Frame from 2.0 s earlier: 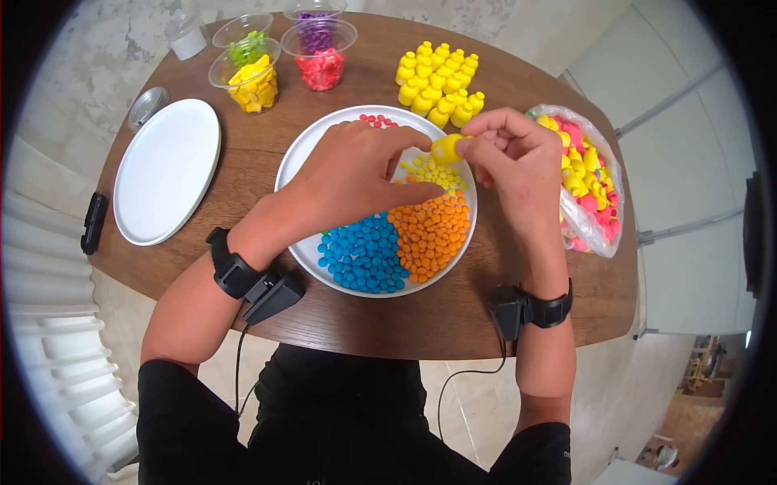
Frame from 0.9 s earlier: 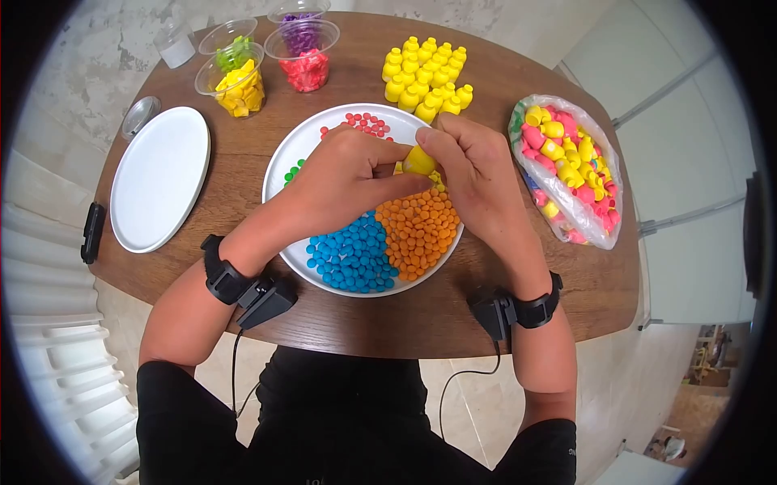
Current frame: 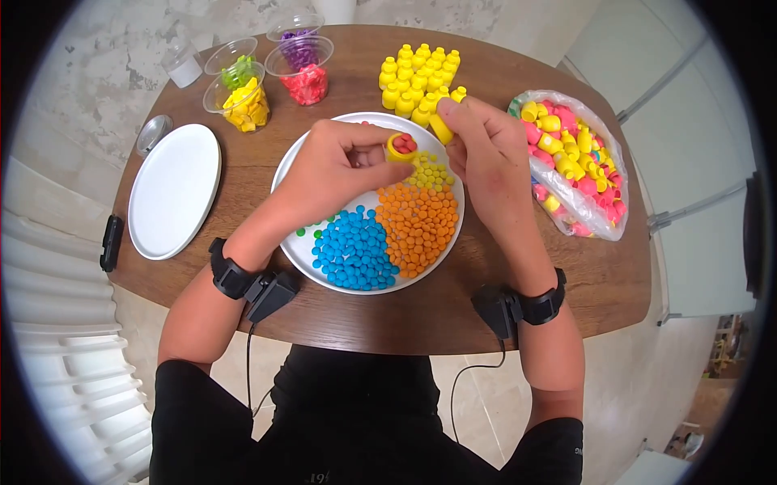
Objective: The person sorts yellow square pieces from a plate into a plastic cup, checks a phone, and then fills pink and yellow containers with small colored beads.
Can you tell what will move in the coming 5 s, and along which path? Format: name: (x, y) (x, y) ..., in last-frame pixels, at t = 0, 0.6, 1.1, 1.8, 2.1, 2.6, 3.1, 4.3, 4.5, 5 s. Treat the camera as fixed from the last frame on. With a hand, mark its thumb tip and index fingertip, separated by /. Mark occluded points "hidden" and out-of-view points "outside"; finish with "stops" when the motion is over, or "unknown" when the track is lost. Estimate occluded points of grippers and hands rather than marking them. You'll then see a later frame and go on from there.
small yellow bottle body: (401, 148) (341, 128) (340, 130) (336, 128) (372, 137) (387, 155) (395, 161) hidden hidden hidden
yellow bottle cap: (441, 127) (449, 124) (444, 126) (442, 128) (427, 128) (395, 146) (404, 153) hidden hidden hidden
left hand: (402, 174)/(410, 149) (346, 143)/(333, 135) (350, 141)/(322, 138) (346, 136)/(320, 142) (371, 154)/(372, 134) (386, 174)/(373, 160) (395, 176)/(398, 148) (392, 177)/(408, 121) (393, 178)/(409, 125) (397, 178)/(414, 124)
right hand: (443, 108)/(457, 148) (451, 106)/(469, 142) (446, 106)/(463, 143) (444, 110)/(460, 141) (433, 117)/(443, 140) (396, 146)/(422, 164) (409, 141)/(437, 163) (525, 120)/(533, 105) (545, 125)/(555, 114) (522, 124)/(532, 112)

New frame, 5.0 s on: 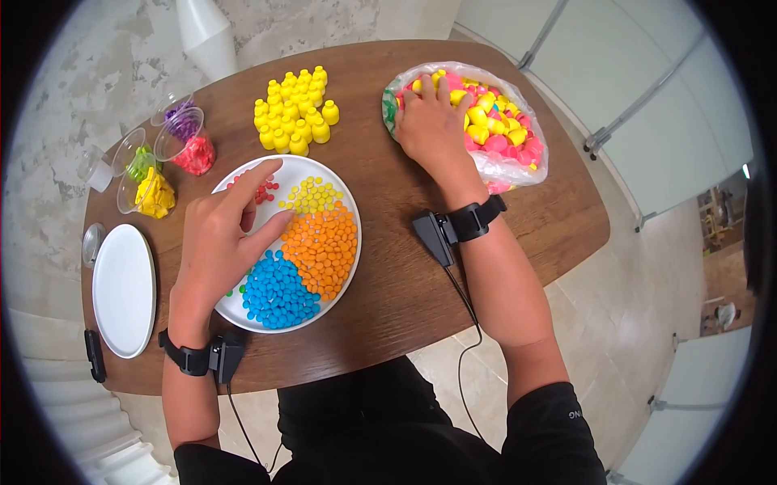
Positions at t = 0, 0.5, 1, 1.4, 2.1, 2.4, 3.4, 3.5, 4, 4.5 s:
small yellow bottle body: (330, 115) (330, 115) (340, 136) (351, 143) (267, 188) (256, 183) (285, 204) (289, 205) (274, 193) (271, 189)
yellow bottle cap: (329, 107) (329, 107) (345, 126) (356, 131) hidden hidden (288, 190) (289, 189) (276, 177) (286, 157)
left hand: (283, 217)/(277, 163) (276, 211)/(268, 168) (266, 207)/(263, 175) (271, 211)/(270, 180) (272, 212)/(265, 210) (261, 207)/(253, 214) (298, 223)/(289, 214) (297, 225)/(289, 214) (285, 213)/(285, 192) (283, 205)/(289, 182)
right hand: (401, 110)/(410, 93) (352, 104)/(349, 79) (339, 126)/(341, 122) (344, 134)/(350, 134) (265, 195)/(275, 188) (267, 191)/(291, 185) (268, 178)/(294, 189) (266, 173)/(298, 191) (260, 167)/(290, 184) (278, 142)/(303, 179)

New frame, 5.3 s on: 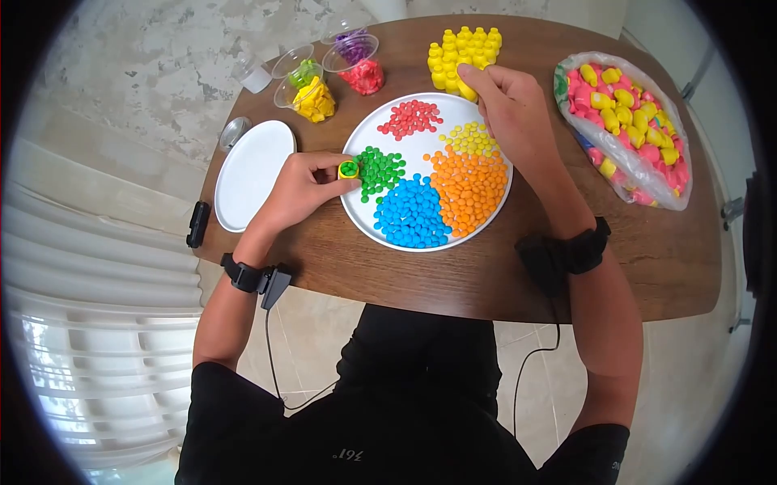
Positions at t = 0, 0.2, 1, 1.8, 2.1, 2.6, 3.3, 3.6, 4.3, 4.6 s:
small yellow bottle body: (348, 171) (345, 169) hidden (427, 131) (420, 132) (418, 132) (418, 130) (423, 129) (479, 93) (482, 93)
yellow bottle cap: (467, 87) (462, 88) (462, 93) (433, 123) (434, 116) (428, 116) (424, 115) (427, 117) (481, 80) (484, 81)
left hand: (354, 183)/(354, 164) (347, 183)/(348, 164) (335, 166)/(336, 157) (438, 144)/(420, 134) (433, 143)/(410, 133) (432, 150)/(425, 141) (435, 142)/(407, 138) (440, 145)/(408, 139) (376, 144)/(378, 138) (381, 148)/(379, 143)
right hand: (463, 70)/(480, 105) (459, 71)/(479, 105) (458, 77)/(482, 108) (428, 111)/(461, 131) (417, 123)/(453, 130) (408, 127)/(428, 129) (404, 112)/(420, 132) (409, 101)/(425, 128) (464, 63)/(494, 87) (467, 69)/(498, 89)

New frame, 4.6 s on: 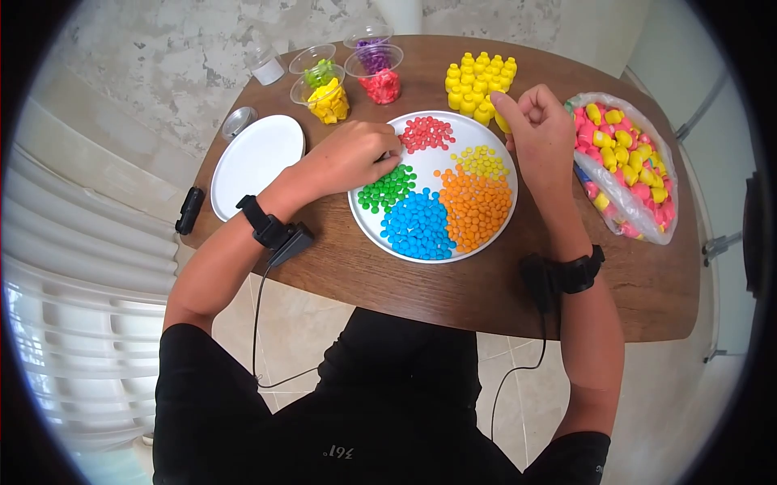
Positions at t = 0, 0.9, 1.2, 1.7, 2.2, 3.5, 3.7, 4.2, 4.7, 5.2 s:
small yellow bottle body: (503, 121) (508, 118) (568, 97) hidden hidden hidden hidden hidden hidden hidden
yellow bottle cap: (506, 110) (512, 109) (573, 95) hidden hidden hidden hidden hidden hidden hidden
small yellow bottle body: (503, 113) (503, 113) (503, 113) (503, 113) (505, 121) (438, 158) (444, 157) (439, 149) (404, 200) (401, 219)
yellow bottle cap: (505, 106) (505, 106) (505, 106) (505, 106) (508, 113) (440, 146) (447, 140) (465, 115) (480, 120) (474, 125)
left hand: (395, 159)/(393, 154) (402, 168)/(400, 164) (407, 163)/(395, 165) (408, 124)/(366, 137) (417, 139)/(383, 147) (435, 173)/(440, 151) (437, 174)/(443, 148) (432, 168)/(441, 138) (393, 215)/(407, 191) (382, 225)/(404, 206)
right hand: (493, 97)/(517, 119) (501, 95)/(522, 117) (550, 81)/(577, 98) (611, 113)/(627, 114) (507, 119)/(511, 103) (438, 138)/(438, 135) (445, 127)/(443, 128) (467, 106)/(463, 111) (480, 112)/(483, 121) (473, 117)/(484, 120)

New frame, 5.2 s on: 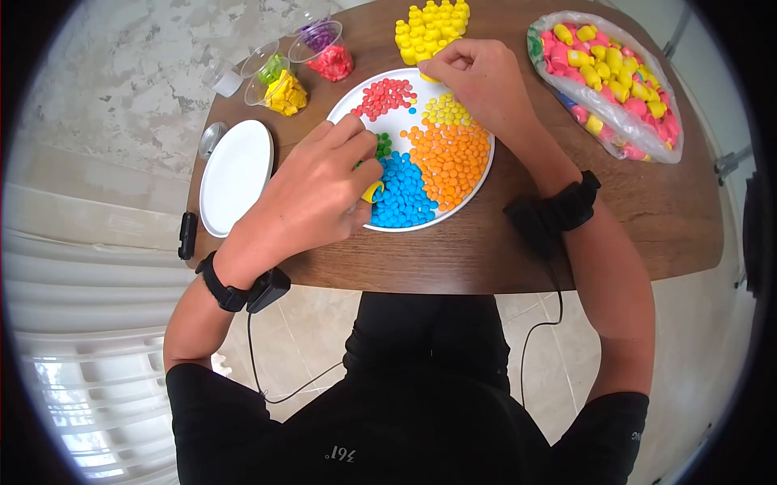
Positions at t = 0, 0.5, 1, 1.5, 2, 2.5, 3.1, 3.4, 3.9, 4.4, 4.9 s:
small yellow bottle body: (373, 192) (375, 159) (378, 127) (381, 109) (428, 60) (446, 52) (449, 51) (474, 35) (594, 19) hidden hidden
yellow bottle cap: (429, 74) (425, 71) (380, 110) (387, 90) (439, 45) (459, 36) (463, 36) (487, 22) (602, 13) hidden hidden
left hand: (353, 202)/(368, 177) (354, 190)/(358, 182) (382, 145)/(373, 131) (385, 126)/(376, 114) (412, 106)/(408, 84) (402, 114)/(408, 103) (397, 122)/(394, 124) (396, 172)/(390, 170) (380, 90)/(380, 94) (363, 89)/(357, 93) (369, 95)/(360, 98)
right hand: (421, 65)/(437, 66) (422, 65)/(435, 64) (378, 99)/(387, 100) (380, 102)/(392, 97) (424, 51)/(436, 53) (446, 37)/(460, 40) (450, 38)/(464, 39) (467, 22)/(484, 23) (587, 8)/(601, 13) (617, 44)/(626, 44) (441, 65)/(436, 49)

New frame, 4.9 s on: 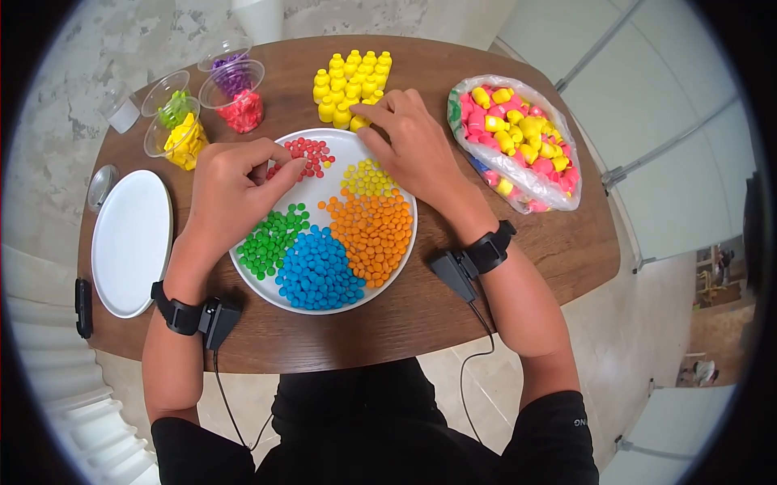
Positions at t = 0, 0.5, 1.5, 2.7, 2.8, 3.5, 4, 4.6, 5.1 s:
small yellow bottle body: (359, 122) (371, 114) (339, 186) (303, 154) (283, 146) (279, 154) (287, 155) (269, 148) (267, 154)
yellow bottle cap: (363, 114) (386, 113) (348, 171) (375, 134) (382, 132) (367, 139) (333, 161) hidden hidden
left hand: (297, 164)/(285, 166) (304, 179)/(302, 155) (347, 204)/(328, 209) (311, 177)/(315, 155) (291, 166)/(294, 148) (284, 168)/(263, 161) (297, 165)/(268, 161) (276, 146)/(257, 155) (276, 151)/(255, 158)
right hand: (368, 131)/(364, 112) (384, 113)/(388, 110) (326, 164)/(357, 169) (368, 114)/(387, 151) (375, 110)/(393, 147) (361, 121)/(380, 151) (327, 148)/(354, 165) (322, 174)/(342, 174) (325, 167)/(349, 167)

